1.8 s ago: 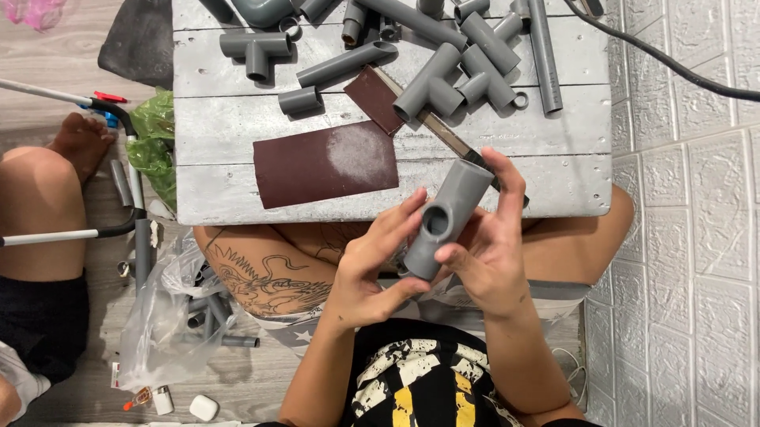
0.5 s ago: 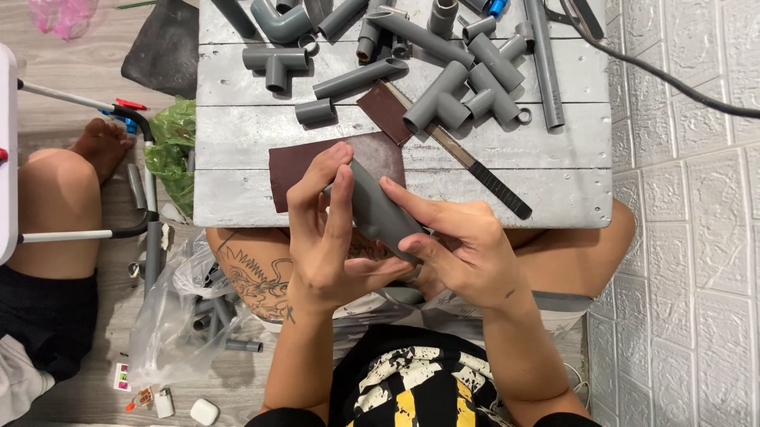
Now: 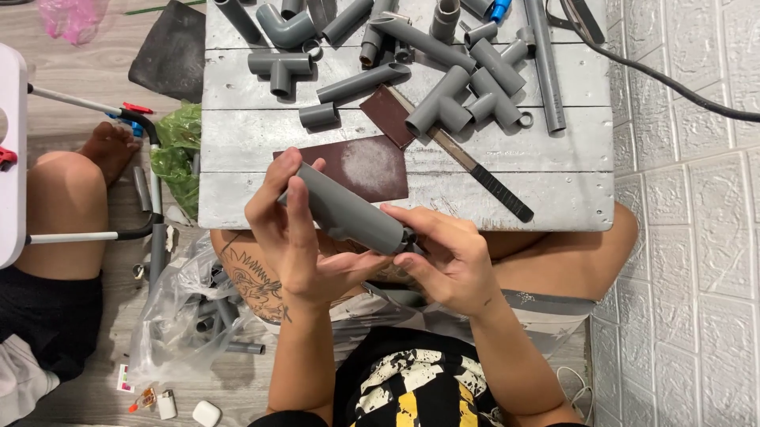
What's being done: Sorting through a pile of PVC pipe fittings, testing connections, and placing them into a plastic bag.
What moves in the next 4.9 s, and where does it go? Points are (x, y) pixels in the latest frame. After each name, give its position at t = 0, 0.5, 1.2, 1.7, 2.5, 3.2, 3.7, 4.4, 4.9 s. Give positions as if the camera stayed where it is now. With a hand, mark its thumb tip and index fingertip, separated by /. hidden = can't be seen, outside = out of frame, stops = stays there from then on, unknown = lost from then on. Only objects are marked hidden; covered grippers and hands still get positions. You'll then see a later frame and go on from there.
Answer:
grey PVC fitting with side hole and ring chain: (347, 213) (337, 219) (320, 231) (331, 228) (323, 223) (434, 244) (503, 243) (673, 272) (668, 301)
left hand: (388, 207)/(298, 172) (380, 213)/(293, 180) (326, 233)/(255, 205) (390, 264)/(345, 212) (354, 266)/(335, 210) (428, 278)/(473, 234) (461, 299)/(452, 210) (438, 303)/(432, 302) (401, 297)/(383, 304)
right hand: (394, 254)/(386, 204) (390, 251)/(383, 218) (381, 264)/(384, 233) (386, 263)/(393, 237) (370, 257)/(378, 229) (433, 250)/(418, 230) (508, 247)/(489, 257) (742, 285)/(695, 281) (713, 300)/(681, 313)

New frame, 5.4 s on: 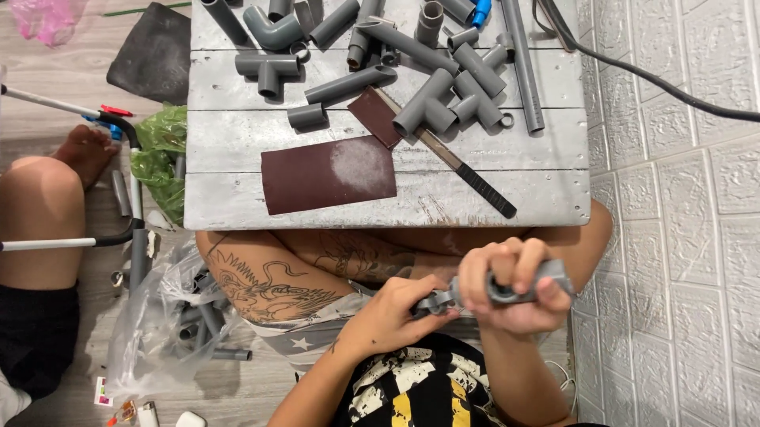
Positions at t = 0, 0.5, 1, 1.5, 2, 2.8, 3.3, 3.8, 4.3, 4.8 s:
grey PVC fitting with side hole and ring chain: (513, 285) (558, 286) (720, 335) (561, 357) (508, 385) (676, 364) (631, 366) (682, 356) (629, 359) (551, 344)
left hand: (455, 317)/(449, 305) (417, 311)/(418, 299) (374, 288)/(372, 290) (338, 245)/(341, 245) (461, 374)/(480, 330) (435, 330)/(422, 316) (471, 364)/(464, 350) (422, 310)/(417, 296) (459, 347)/(456, 339) (441, 373)/(453, 293)
right hand: (539, 280)/(519, 291) (593, 288)/(572, 297) (725, 368)/(729, 342) (538, 357)/(542, 343) (505, 423)/(495, 411) (694, 355)/(709, 347) (681, 414)/(645, 406) (708, 392)/(693, 382) (670, 400)/(642, 372) (506, 365)/(512, 351)

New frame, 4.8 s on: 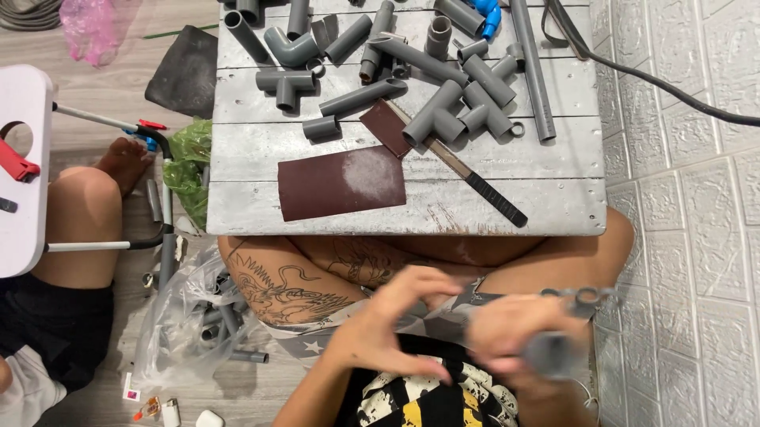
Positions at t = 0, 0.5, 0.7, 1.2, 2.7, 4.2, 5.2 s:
grey PVC fitting with side hole and ring chain: (549, 346) (652, 360) (669, 355) (545, 370) (573, 322) (421, 282) (424, 284)
short straight grey PVC pipe: hidden hidden hidden hidden (230, 332) (388, 255) (403, 279)
left hand: (441, 375)/(454, 295) (457, 357)/(457, 344) (444, 349)/(442, 338) (489, 376)/(482, 342) (213, 323)/(215, 308) (410, 225)/(400, 260) (466, 270)/(428, 289)
right hand: (502, 367)/(510, 353) (699, 402)/(672, 379) (747, 407)/(709, 389) (529, 394)/(532, 373) (588, 348)/(592, 317) (407, 284)/(418, 283) (414, 269)/(424, 276)

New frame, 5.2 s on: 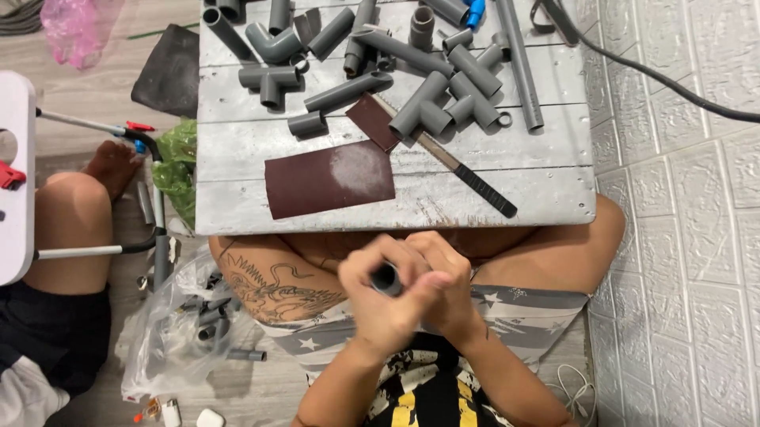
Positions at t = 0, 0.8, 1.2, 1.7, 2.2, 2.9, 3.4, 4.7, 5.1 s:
grey PVC fitting with side hole and ring chain: (410, 282) (435, 326) (525, 277) (622, 273) (708, 315) (661, 374) (668, 362) (383, 259) (407, 244)
short straight grey PVC pipe: (386, 279) (426, 336) (668, 242) (726, 267) (736, 317) (754, 403) (746, 401) (308, 179) (317, 188)
left hand: (448, 269)/(412, 288) (447, 362)/(444, 324) (468, 326)/(470, 270) (436, 321)/(417, 320) (399, 278)/(388, 294) (338, 255)/(342, 278) (335, 252)/(334, 274) (319, 195)/(338, 184) (351, 195)/(344, 184)
right hand: (401, 268)/(412, 274) (416, 295)/(433, 301) (559, 256)/(541, 282) (687, 252)/(651, 268) outside/(749, 315) (725, 410)/(687, 390) (713, 421)/(681, 372) (493, 296)/(493, 259) (400, 300)/(398, 255)

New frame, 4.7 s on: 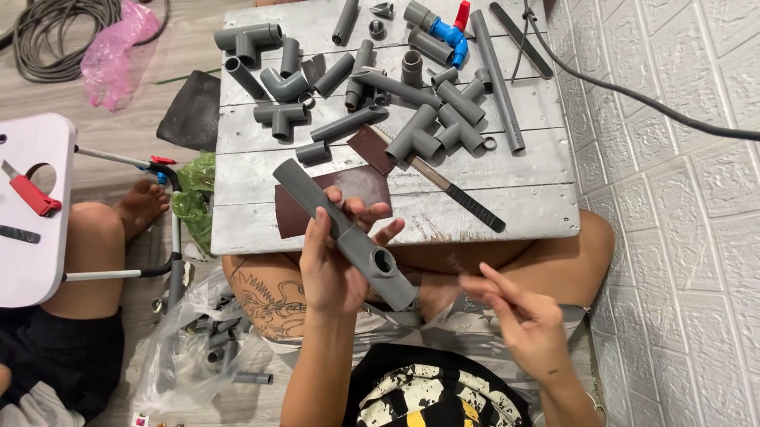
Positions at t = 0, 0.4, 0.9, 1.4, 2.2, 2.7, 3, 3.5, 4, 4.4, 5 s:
grey PVC fitting with side hole and ring chain: (378, 267) (400, 253) (384, 247) (386, 250) (322, 232) (324, 233) (333, 238) (334, 230) (340, 238) (350, 233) (358, 243)
short straight grey PVC pipe: (311, 197) (319, 205) (311, 207) (298, 230) (247, 281) (273, 279) (297, 282) (289, 255) (297, 266) (278, 258) (317, 273)
small folded brown sandpaper: (373, 149) (373, 149) (373, 149) (373, 149) (367, 140) (342, 202) (349, 208) (352, 213) (354, 215) (380, 201) (368, 208)
left hand: (320, 210)/(337, 201) (348, 210)/(343, 202) (331, 219)/(330, 197) (377, 266)/(352, 219) (330, 240)/(302, 229) (348, 239)/(316, 225) (362, 239)/(332, 224) (355, 238)/(336, 215) (356, 239)/(332, 217) (356, 243)/(337, 219) (383, 247)/(356, 232)
right hand: (484, 304)/(481, 268) (395, 307)/(392, 264) (410, 286)/(410, 248) (406, 271)/(403, 236) (376, 155)/(381, 151) (366, 220)/(361, 216) (358, 245)/(354, 223) (373, 250)/(362, 220) (379, 259)/(363, 229) (401, 244)/(387, 214) (386, 253)/(371, 225)

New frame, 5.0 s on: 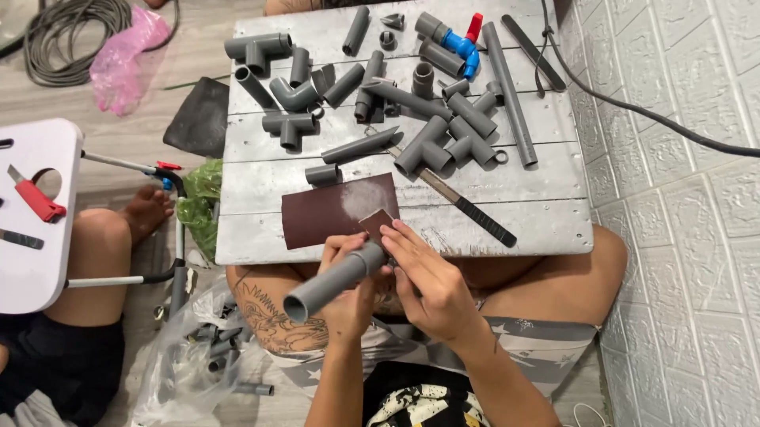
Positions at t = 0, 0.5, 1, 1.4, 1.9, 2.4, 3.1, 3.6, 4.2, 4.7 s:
grey PVC fitting with side hole and ring chain: (365, 257) (364, 262) (373, 263) (369, 263) (366, 248) (371, 255) (369, 248) (365, 234) (217, 139) (355, 124)
short straight grey PVC pipe: (322, 288) (313, 292) (315, 287) (317, 280) (291, 268) (308, 266) (303, 262) (283, 250) (28, 86) (454, 56)
small folded brown sandpaper: (376, 224) (374, 227) (378, 227) (376, 232) (398, 225) (378, 223) (386, 221) (417, 200) (340, 151) (328, 124)
left hand: (390, 262)/(362, 246) (389, 269)/(359, 251) (393, 270)/(366, 251) (392, 268)/(366, 247) (373, 259)/(354, 238) (388, 268)/(363, 240) (374, 262)/(349, 226) (365, 247)/(331, 213) (212, 158)/(131, 101) (371, 156)/(328, 89)
right hand: (394, 270)/(379, 241) (392, 274)/(374, 244) (397, 275)/(379, 246) (398, 277)/(379, 248) (418, 267)/(398, 237) (401, 271)/(383, 241) (406, 267)/(393, 235) (431, 243)/(420, 215) (383, 172)/(341, 147) (393, 97)/(377, 80)

